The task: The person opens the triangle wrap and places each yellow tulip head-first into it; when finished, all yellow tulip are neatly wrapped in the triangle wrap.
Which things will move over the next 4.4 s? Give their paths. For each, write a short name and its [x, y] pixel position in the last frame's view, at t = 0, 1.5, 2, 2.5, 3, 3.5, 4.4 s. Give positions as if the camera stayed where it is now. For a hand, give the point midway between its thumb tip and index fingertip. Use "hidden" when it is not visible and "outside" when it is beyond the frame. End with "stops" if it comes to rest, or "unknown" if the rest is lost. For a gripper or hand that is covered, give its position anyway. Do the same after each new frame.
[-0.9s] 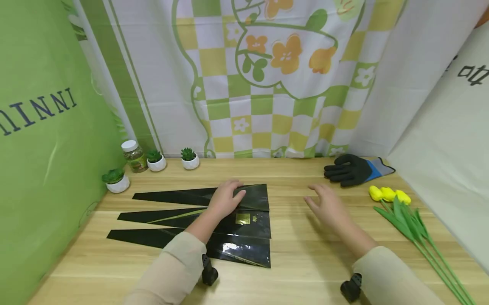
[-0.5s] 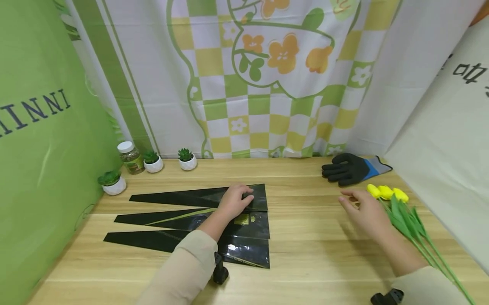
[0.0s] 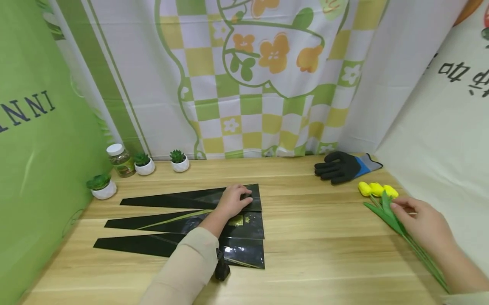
yellow tulip: [409, 227] [409, 227] [421, 228] [434, 229] [421, 190] [349, 178] [296, 187]

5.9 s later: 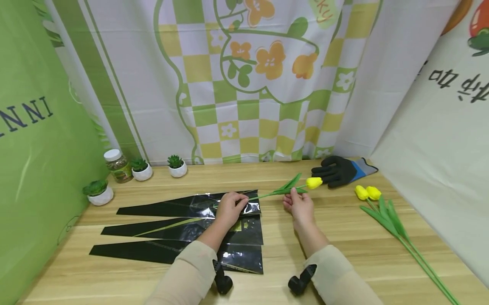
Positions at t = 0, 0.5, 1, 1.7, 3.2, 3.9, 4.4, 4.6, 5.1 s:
yellow tulip: [269, 194] [269, 194] [257, 196] [238, 200] [219, 202] [209, 203] [205, 205] stops
right hand: [295, 188] [299, 187] [286, 189] [265, 191] [268, 194] [256, 197] [256, 198] [257, 198] [275, 198]

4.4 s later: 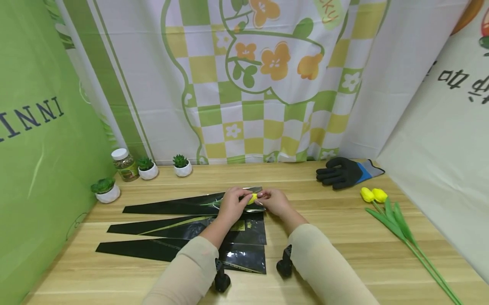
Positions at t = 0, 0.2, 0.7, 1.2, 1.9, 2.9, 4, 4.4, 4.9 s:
yellow tulip: [410, 239] [410, 239] [410, 239] [410, 239] [410, 239] [410, 239] [424, 239] [415, 218] [374, 202]
left hand: [256, 194] [256, 194] [255, 193] [254, 190] [252, 188] [255, 211] [255, 225] stops
right hand: [260, 198] [261, 199] [279, 199] [323, 206] [388, 221] [419, 247] [426, 239] [415, 217] [372, 206]

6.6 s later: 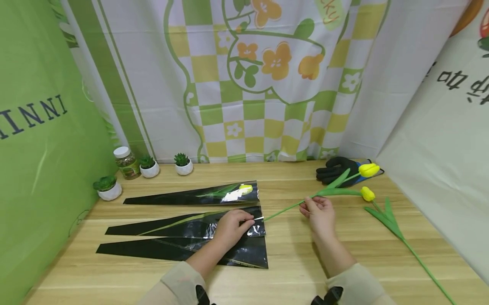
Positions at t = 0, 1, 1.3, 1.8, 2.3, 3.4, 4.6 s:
yellow tulip: [313, 197] [282, 210] [276, 211] [276, 211] [276, 212] [267, 214] [251, 217]
right hand: [311, 197] [278, 210] [274, 211] [279, 211] [298, 205] [301, 203] [291, 205]

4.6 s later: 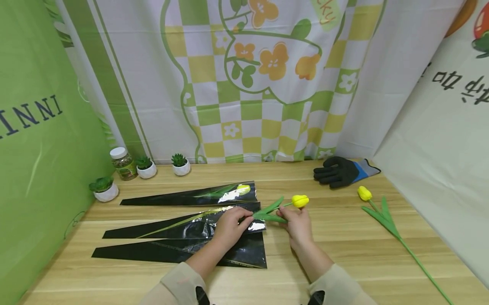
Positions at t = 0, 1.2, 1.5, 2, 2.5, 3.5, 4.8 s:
yellow tulip: [249, 217] [238, 220] [231, 220] [221, 221] [211, 222] [203, 223] [198, 213]
black triangular flower wrap: [194, 226] [195, 226] [195, 225] [195, 225] [196, 224] [197, 224] [193, 215]
left hand: [257, 216] [257, 215] [258, 215] [258, 213] [258, 212] [259, 212] [252, 204]
right hand: [289, 205] [291, 201] [284, 203] [276, 208] [268, 212] [261, 212] [349, 215]

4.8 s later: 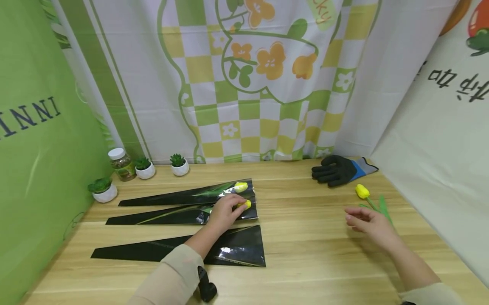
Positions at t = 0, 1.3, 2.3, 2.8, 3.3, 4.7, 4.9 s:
yellow tulip: [397, 236] [397, 236] [383, 224] [353, 213] [331, 207] [275, 225] [270, 228]
left hand: [251, 204] [253, 232] [255, 240] [254, 237] [254, 233] stops
right hand: [347, 213] [397, 230] [383, 221] [350, 212] [330, 206] [276, 224] [271, 226]

